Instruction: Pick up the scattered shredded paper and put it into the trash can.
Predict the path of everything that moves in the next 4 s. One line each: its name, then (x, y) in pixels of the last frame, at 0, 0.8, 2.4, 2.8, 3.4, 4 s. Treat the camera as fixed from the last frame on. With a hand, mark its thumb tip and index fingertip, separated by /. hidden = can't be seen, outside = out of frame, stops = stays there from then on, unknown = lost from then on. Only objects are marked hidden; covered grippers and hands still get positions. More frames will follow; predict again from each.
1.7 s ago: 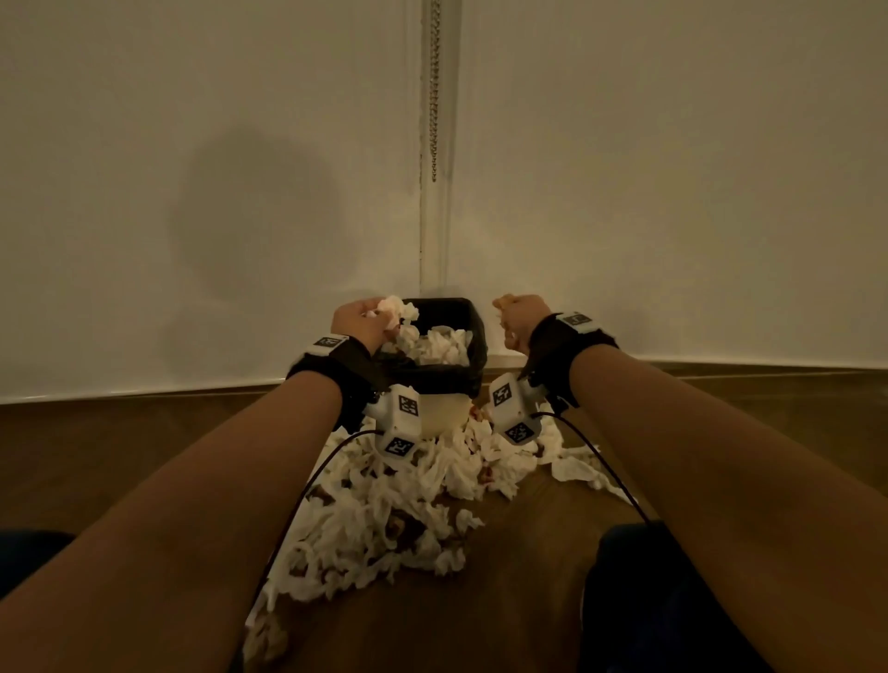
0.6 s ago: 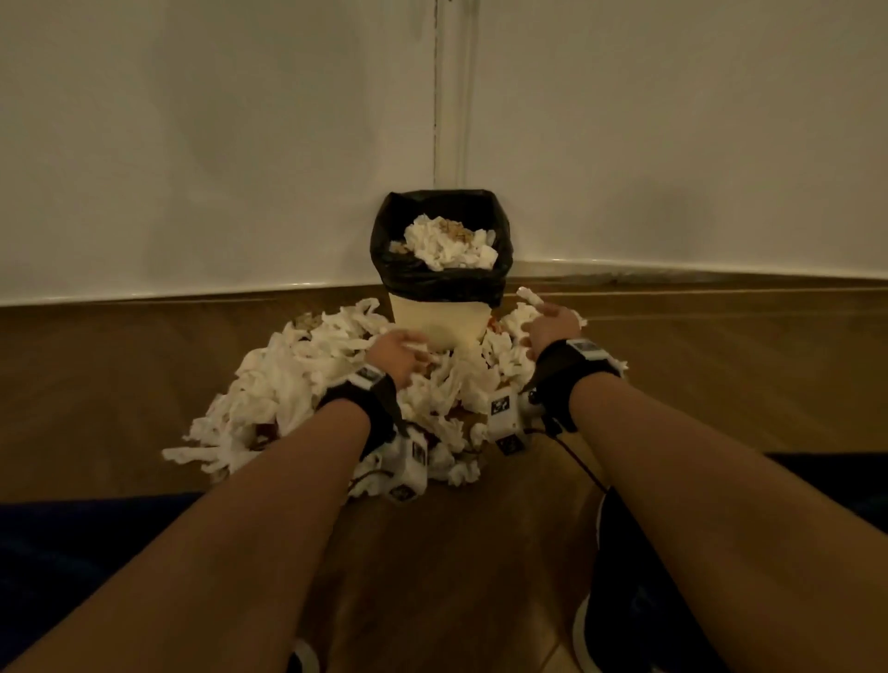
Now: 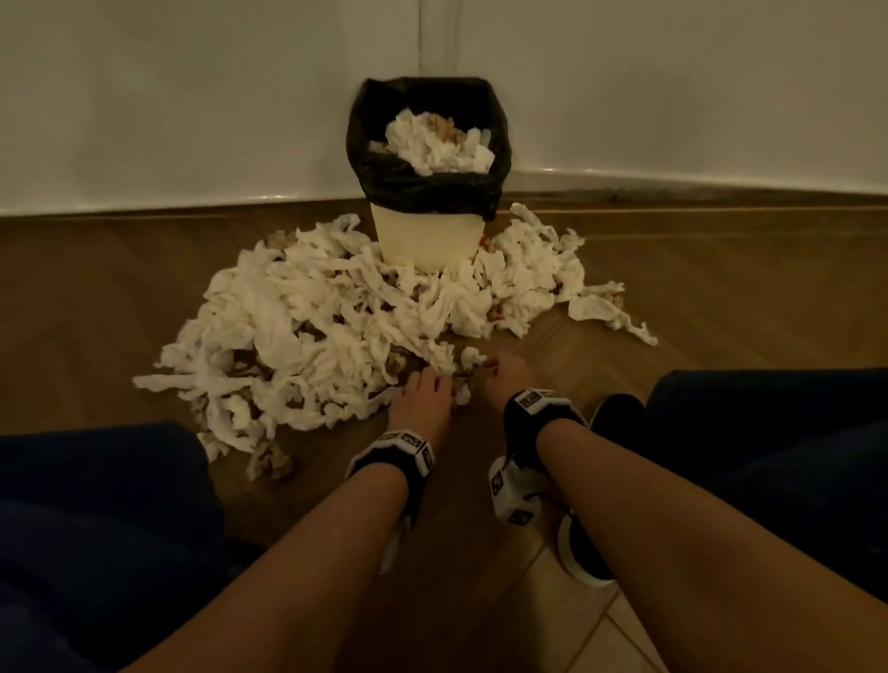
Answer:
small white paper wad: hidden hidden (401, 370) (402, 284) (380, 84) (412, 122)
brown and white paper scrap: hidden hidden (481, 384) (501, 307) (476, 102) (473, 138)
left hand: (441, 402)/(445, 382) (422, 392)/(411, 362) (403, 378)/(417, 379) (400, 307)/(395, 288) (383, 93)/(375, 82) (388, 136)/(403, 121)
right hand: (488, 367)/(488, 366) (459, 372)/(466, 344) (474, 378)/(477, 373) (503, 288)/(497, 292) (468, 92)/(472, 103) (536, 162)/(534, 134)

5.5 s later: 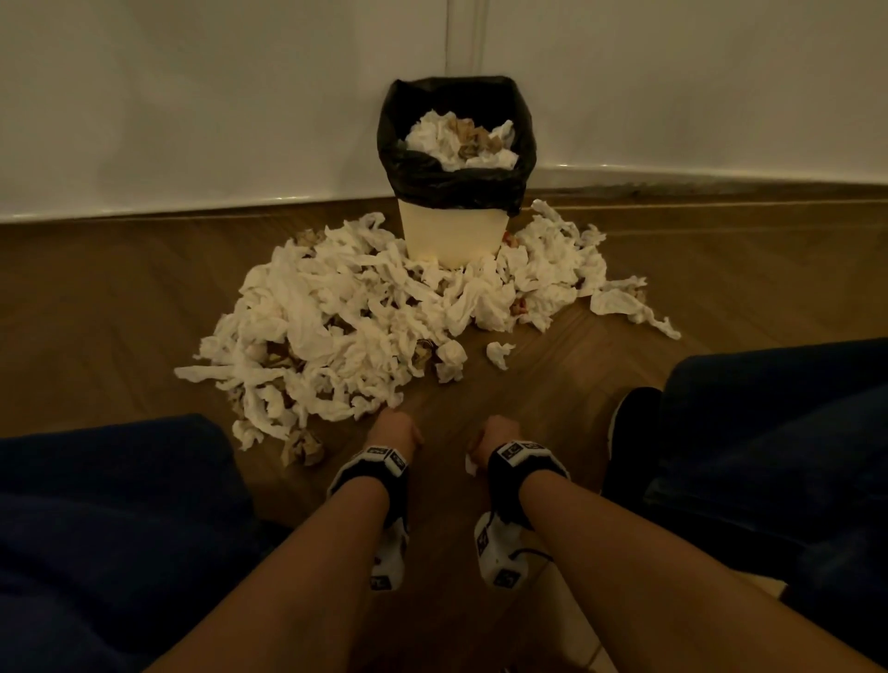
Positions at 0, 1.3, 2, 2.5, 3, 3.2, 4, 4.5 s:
small white paper scrap: (470, 463) (502, 111) hidden hidden hidden hidden hidden hidden
crumpled white paper wad: (450, 359) (450, 359) (450, 359) (456, 371) (463, 382) (465, 350) (419, 78) (457, 105)
small twisted white paper scrap: (498, 354) (498, 354) (498, 354) (496, 355) (504, 289) (508, 257) (529, 88) hidden
left hand: (412, 438)/(412, 430) (432, 101)/(441, 88) (488, 298)/(494, 298) (462, 372)/(462, 355) (466, 379)/(460, 369) (469, 348)/(475, 343) (418, 71)/(409, 63) (410, 90)/(419, 83)
right hand: (474, 456)/(478, 453) (515, 124)/(502, 113) (538, 294)/(538, 288) (500, 364)/(487, 344) (505, 371)/(501, 370) (521, 349)/(516, 353) (527, 97)/(524, 92) (535, 129)/(531, 111)

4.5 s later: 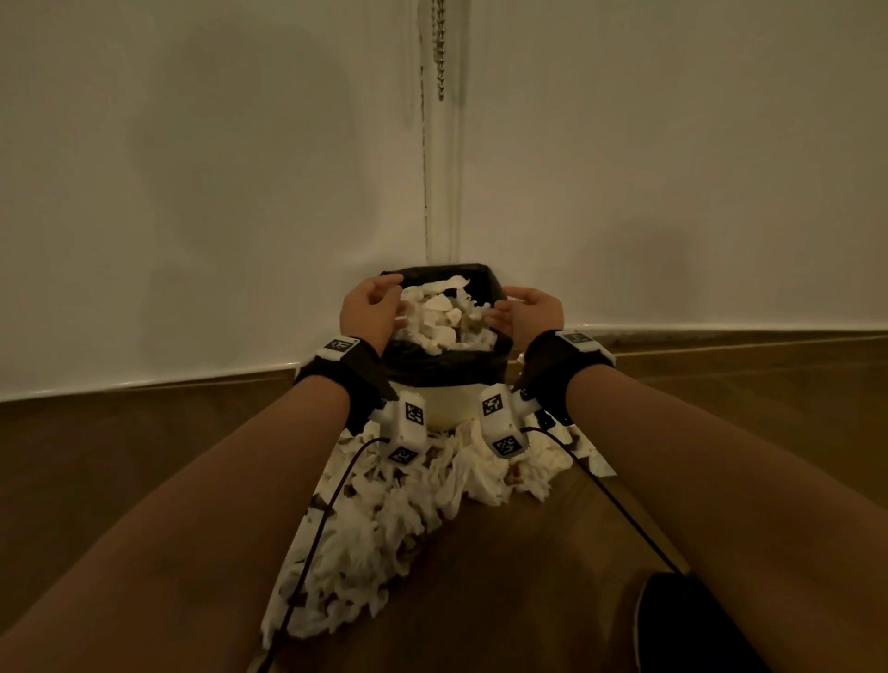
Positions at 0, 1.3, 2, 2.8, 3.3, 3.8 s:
white paper shreds: hidden hidden (361, 504) (370, 461) (415, 303) (435, 318)
brownish paper shred: hidden hidden hidden (456, 473) (474, 306) (456, 331)
left hand: (392, 289)/(401, 281) (399, 506)/(406, 498) (358, 495)/(354, 482) (363, 454)/(358, 454) (396, 314)/(413, 282) (431, 332)/(432, 330)
right hand: (510, 315)/(505, 297) (481, 488)/(472, 494) (396, 591)/(394, 528) (449, 479)/(448, 477) (474, 304)/(482, 292) (433, 355)/(447, 366)

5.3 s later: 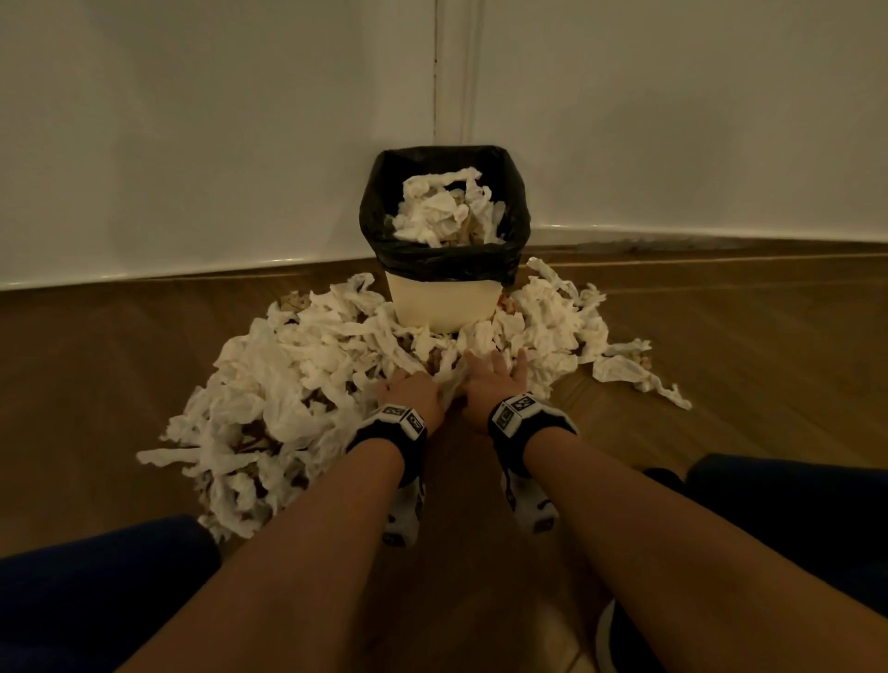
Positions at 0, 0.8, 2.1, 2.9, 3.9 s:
small bunch of white paper: hidden (441, 392) (418, 338) (428, 209) (429, 219)
small bunch of white paper: hidden (513, 364) (541, 325) (484, 213) (471, 222)
left hand: (438, 397)/(435, 401) (425, 428)/(442, 382) (406, 334)/(405, 316) (416, 205)/(398, 169) (465, 384)/(487, 375)
right hand: (462, 408)/(456, 386) (512, 350)/(526, 350) (566, 298)/(528, 317) (497, 194)/(513, 199) (509, 410)/(502, 407)

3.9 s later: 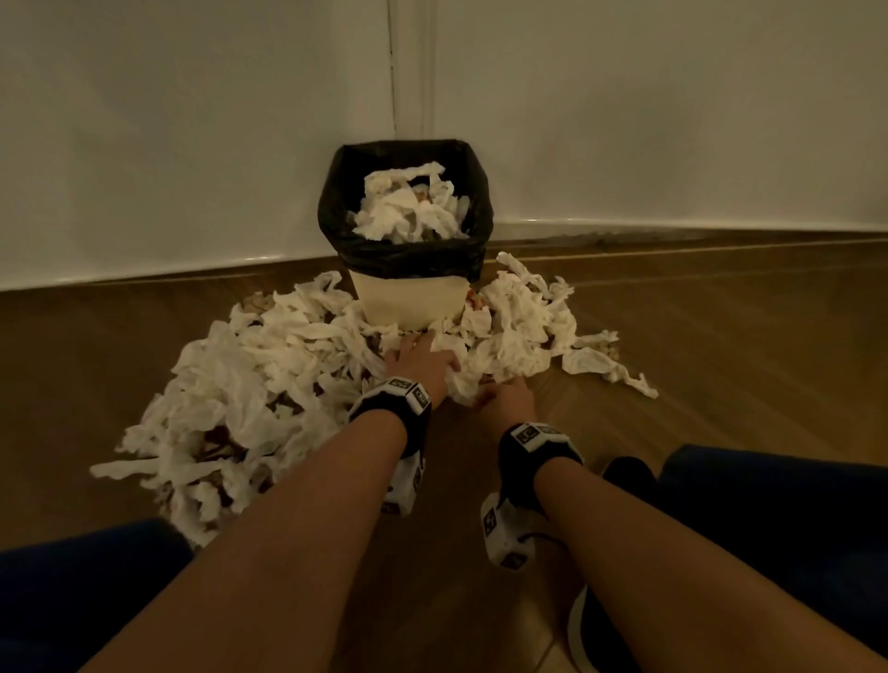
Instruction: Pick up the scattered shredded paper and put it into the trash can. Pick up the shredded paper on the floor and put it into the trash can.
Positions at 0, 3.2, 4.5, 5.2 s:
white paper clump: hidden (393, 381) (410, 219) (401, 220)
left hand: (435, 381)/(457, 372) (383, 389)/(384, 361) (409, 232)/(399, 208) (404, 249)/(398, 257)
right hand: (480, 406)/(473, 403) (497, 427)/(494, 428) (428, 243)/(437, 250) (416, 273)/(423, 263)

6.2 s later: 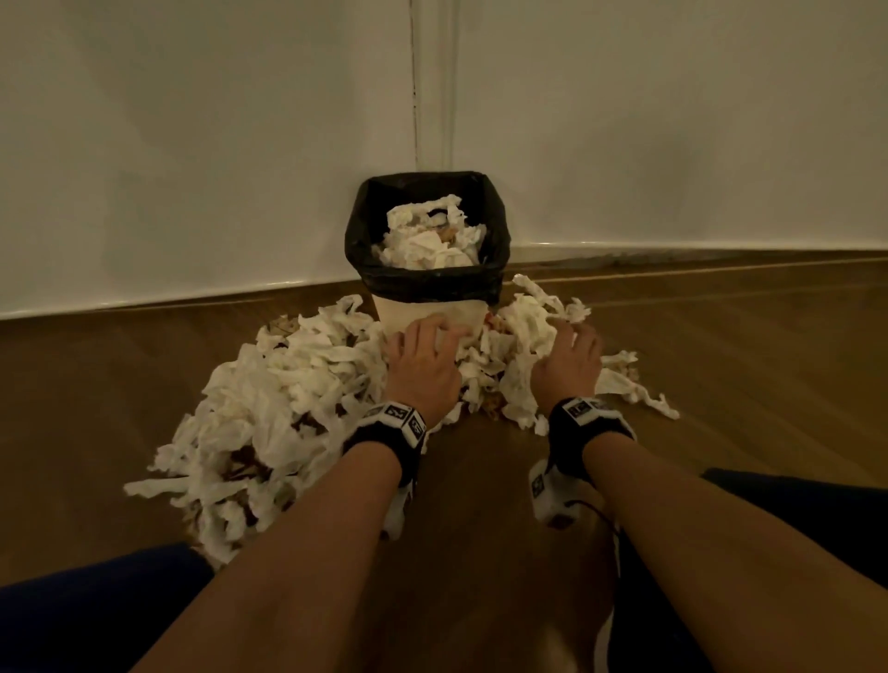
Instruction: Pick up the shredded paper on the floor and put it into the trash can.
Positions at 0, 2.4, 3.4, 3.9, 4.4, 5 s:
white paper strip: hidden (405, 390) (400, 397) (403, 373) (380, 179) (413, 245)
torn white paper piece: hidden (517, 410) (524, 411) (510, 323) (470, 209) (468, 235)
left hand: (449, 370)/(458, 336) (408, 393)/(406, 415) (393, 393)/(385, 410) (393, 373)/(413, 368) (373, 200)/(393, 160) (440, 255)/(420, 279)
right hand: (549, 366)/(554, 323) (517, 429)/(516, 436) (535, 430)/(529, 405) (507, 332)/(506, 310) (484, 207)/(476, 201) (504, 240)/(494, 239)

